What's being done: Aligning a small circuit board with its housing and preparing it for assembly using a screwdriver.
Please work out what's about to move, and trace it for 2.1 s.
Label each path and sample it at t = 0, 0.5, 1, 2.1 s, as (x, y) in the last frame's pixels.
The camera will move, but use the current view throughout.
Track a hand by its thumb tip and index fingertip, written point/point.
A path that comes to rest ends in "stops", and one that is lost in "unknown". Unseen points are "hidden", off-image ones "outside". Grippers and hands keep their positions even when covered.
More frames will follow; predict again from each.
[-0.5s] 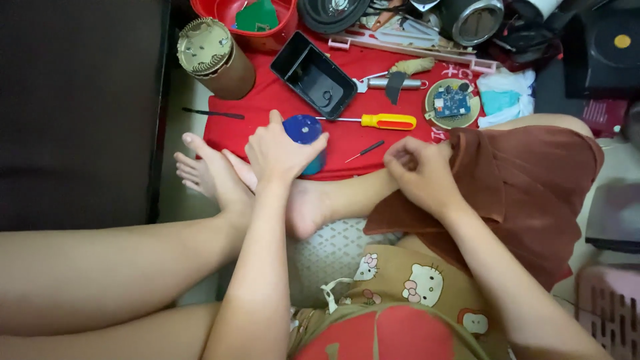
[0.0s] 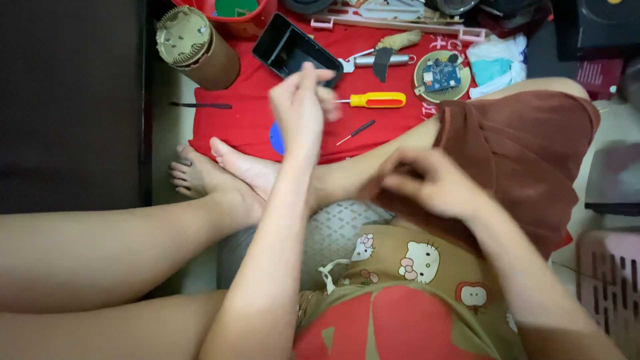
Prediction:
brown cloth: (512, 165) (526, 166) (516, 165) (516, 165)
left hand: (304, 66)/(330, 75) (414, 122)/(424, 108) (395, 111)/(396, 96) (421, 126)/(418, 133)
right hand: (391, 186)/(384, 180) (417, 125)/(424, 115) (403, 127)/(403, 121) (433, 124)/(431, 124)

